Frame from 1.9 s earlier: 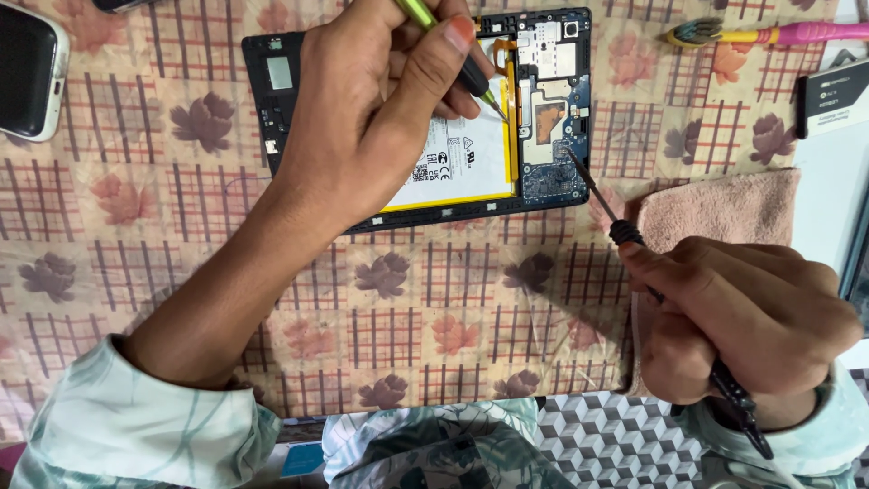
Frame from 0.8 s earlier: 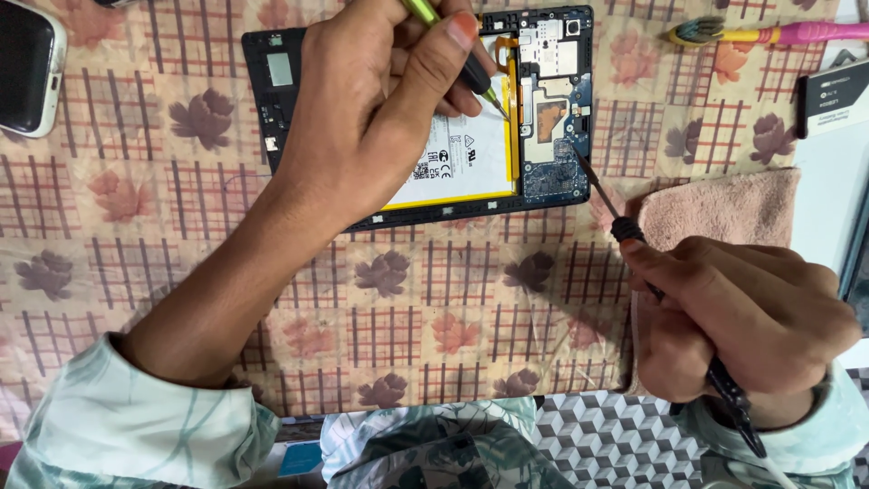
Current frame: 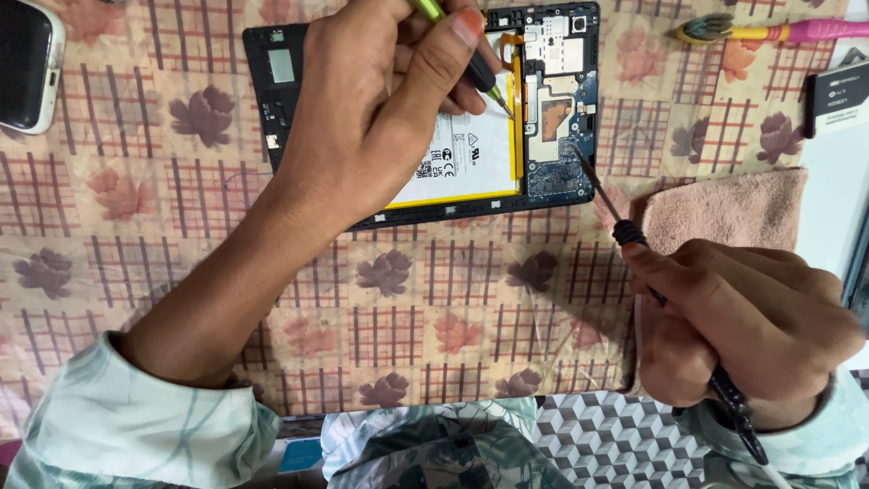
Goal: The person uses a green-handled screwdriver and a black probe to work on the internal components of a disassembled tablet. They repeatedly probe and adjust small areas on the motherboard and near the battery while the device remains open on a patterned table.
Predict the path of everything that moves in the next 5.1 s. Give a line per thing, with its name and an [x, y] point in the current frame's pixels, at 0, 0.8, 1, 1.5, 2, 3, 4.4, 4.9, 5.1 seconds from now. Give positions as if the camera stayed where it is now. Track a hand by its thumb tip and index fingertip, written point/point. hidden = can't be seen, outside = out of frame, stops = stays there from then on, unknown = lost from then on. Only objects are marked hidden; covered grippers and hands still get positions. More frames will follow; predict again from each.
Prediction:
green-handled screwdriver: [443, 20] [439, 23] [441, 21] [442, 21] [443, 18] [445, 18] [437, 24] [454, 19] [481, 32]
black corded probe (soldering iron): [663, 299] [661, 297] [663, 298] [667, 293] [669, 292] [666, 298] [686, 311] [745, 262] [743, 256]
left hand: [462, 32]/[464, 43] [462, 28]/[463, 43] [453, 32]/[463, 43] [453, 34]/[467, 38] [454, 34]/[468, 38] [457, 32]/[471, 34] [463, 25]/[473, 35] [474, 14]/[483, 36] [503, 16]/[504, 33]
right hand: [692, 279]/[647, 244] [687, 276]/[653, 242] [689, 275]/[654, 244] [695, 273]/[656, 233] [695, 277]/[655, 235] [689, 267]/[652, 242] [709, 313]/[657, 249] [765, 251]/[707, 220] [754, 255]/[712, 226]

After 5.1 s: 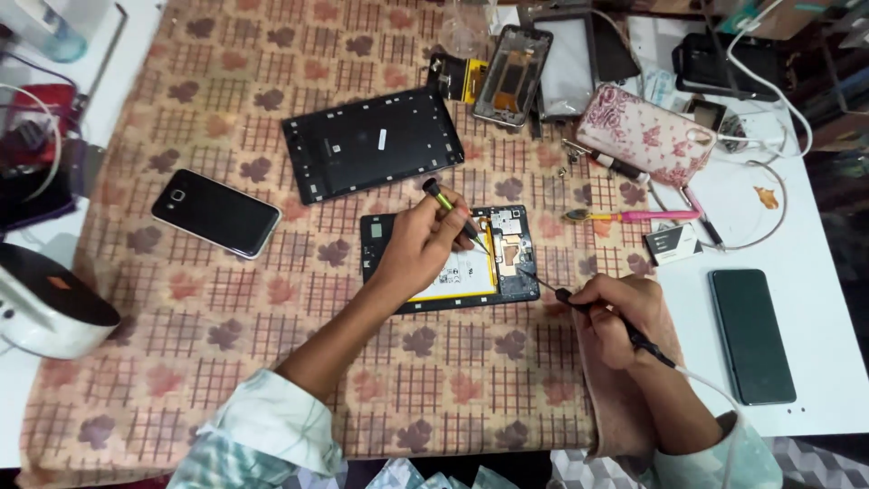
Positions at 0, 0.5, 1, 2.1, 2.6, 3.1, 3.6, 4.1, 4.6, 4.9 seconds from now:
green-handled screwdriver: [454, 213] [448, 172] [453, 164] stops
black corded probe (soldering iron): [599, 312] [614, 286] [616, 291] [607, 291] stops
left hand: [462, 207]/[465, 213] [458, 167]/[462, 172] [465, 159]/[468, 165] stops
right hand: [601, 310]/[583, 299] [609, 282]/[594, 270] [614, 280]/[598, 273] [612, 290]/[592, 269] [614, 281]/[594, 267] [612, 282]/[592, 265] [610, 282]/[593, 268] [610, 285]/[593, 268] [608, 287]/[593, 269] [611, 278]/[595, 269]

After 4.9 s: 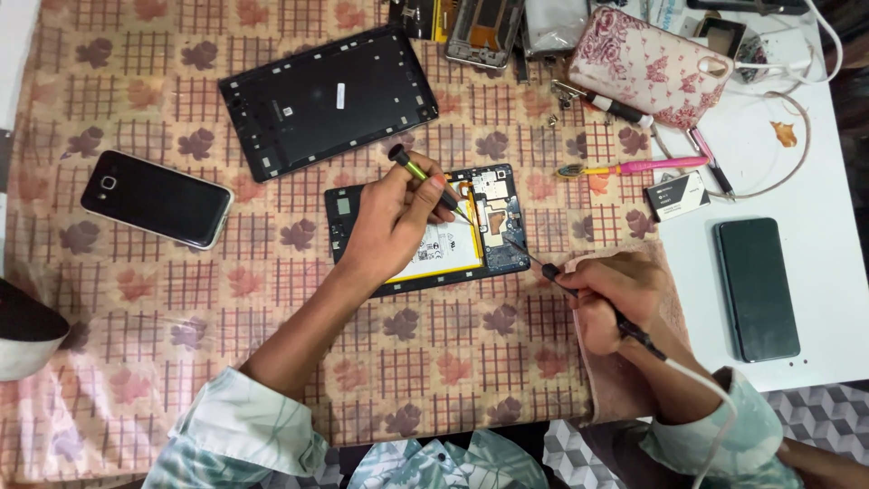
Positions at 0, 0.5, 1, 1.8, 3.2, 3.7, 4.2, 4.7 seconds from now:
black corded probe (soldering iron): [588, 297] [582, 264] [598, 272] [608, 269] [604, 275] stops
right hand: [588, 286]/[573, 278] [575, 258]/[561, 265] [591, 272]/[581, 262] [596, 257]/[582, 254] [596, 262]/[582, 259] stops

